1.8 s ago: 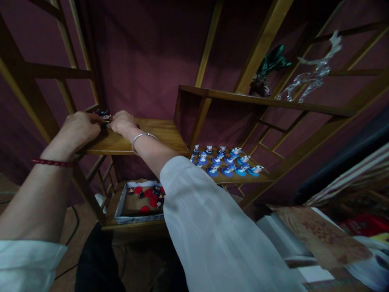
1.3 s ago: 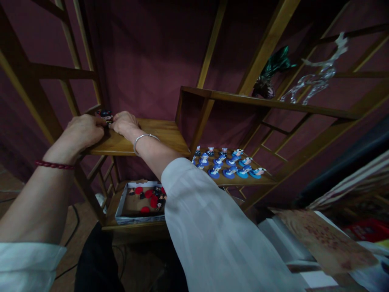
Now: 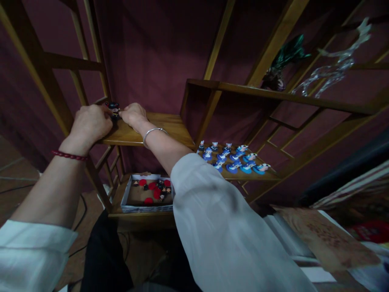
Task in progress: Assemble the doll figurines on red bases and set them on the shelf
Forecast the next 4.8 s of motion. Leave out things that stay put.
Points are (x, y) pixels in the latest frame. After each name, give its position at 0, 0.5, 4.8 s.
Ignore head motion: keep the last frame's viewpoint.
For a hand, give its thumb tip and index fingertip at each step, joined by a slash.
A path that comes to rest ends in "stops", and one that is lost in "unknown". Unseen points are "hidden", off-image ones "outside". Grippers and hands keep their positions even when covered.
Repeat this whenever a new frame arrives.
left hand: (111, 117)/(111, 113) (105, 114)/(113, 108) (149, 193)/(152, 189)
right hand: (118, 113)/(123, 114) (123, 107)/(122, 103) (158, 193)/(157, 188)

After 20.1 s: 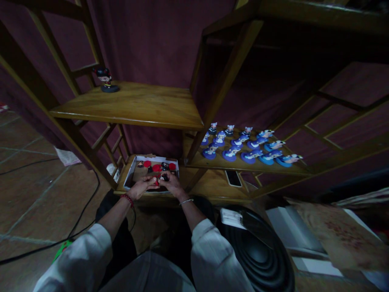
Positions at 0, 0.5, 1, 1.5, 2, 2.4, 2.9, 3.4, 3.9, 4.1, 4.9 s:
red-dressed doll figurine on red base: (160, 180) (160, 180) (160, 180) (160, 180) (159, 178) (158, 176) (156, 175) (155, 174) (155, 173) stops
left hand: (158, 179)/(158, 181) (158, 181)/(157, 179) (158, 183)/(157, 177) (157, 180)/(157, 181) (157, 179)/(159, 175) (156, 178)/(157, 173) (153, 178)/(154, 175) (152, 177)/(151, 175) (153, 177)/(152, 175) (153, 177)/(153, 173) (153, 178)/(152, 171)
right hand: (159, 181)/(161, 177) (160, 182)/(160, 178) (159, 181)/(161, 178) (160, 182)/(161, 178) (158, 179)/(160, 173) (158, 178)/(159, 169) (156, 176)/(157, 168) (155, 178)/(157, 170) (155, 179)/(156, 171) (155, 178)/(156, 171) (152, 179)/(152, 170)

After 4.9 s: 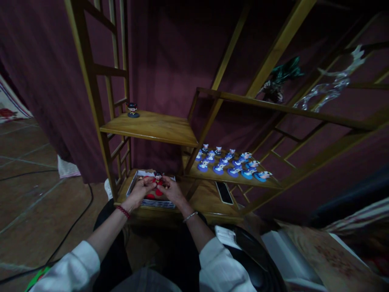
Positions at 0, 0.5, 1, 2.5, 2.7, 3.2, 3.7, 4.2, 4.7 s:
red-dressed doll figurine on red base: (158, 179) (157, 175) (157, 171) (155, 137) (155, 129) (154, 125) (152, 123) (152, 123) (146, 119)
left hand: (158, 184)/(156, 179) (155, 178)/(157, 174) (153, 176)/(154, 171) (149, 145)/(150, 141) (150, 137)/(151, 133) (150, 130)/(150, 127) (147, 128)/(151, 125) (146, 128)/(150, 124) (143, 129)/(143, 130)
right hand: (157, 186)/(156, 178) (155, 182)/(156, 172) (154, 180)/(156, 169) (151, 149)/(153, 138) (151, 141)/(152, 130) (151, 134)/(152, 122) (148, 132)/(150, 122) (148, 133)/(151, 121) (142, 127)/(147, 115)

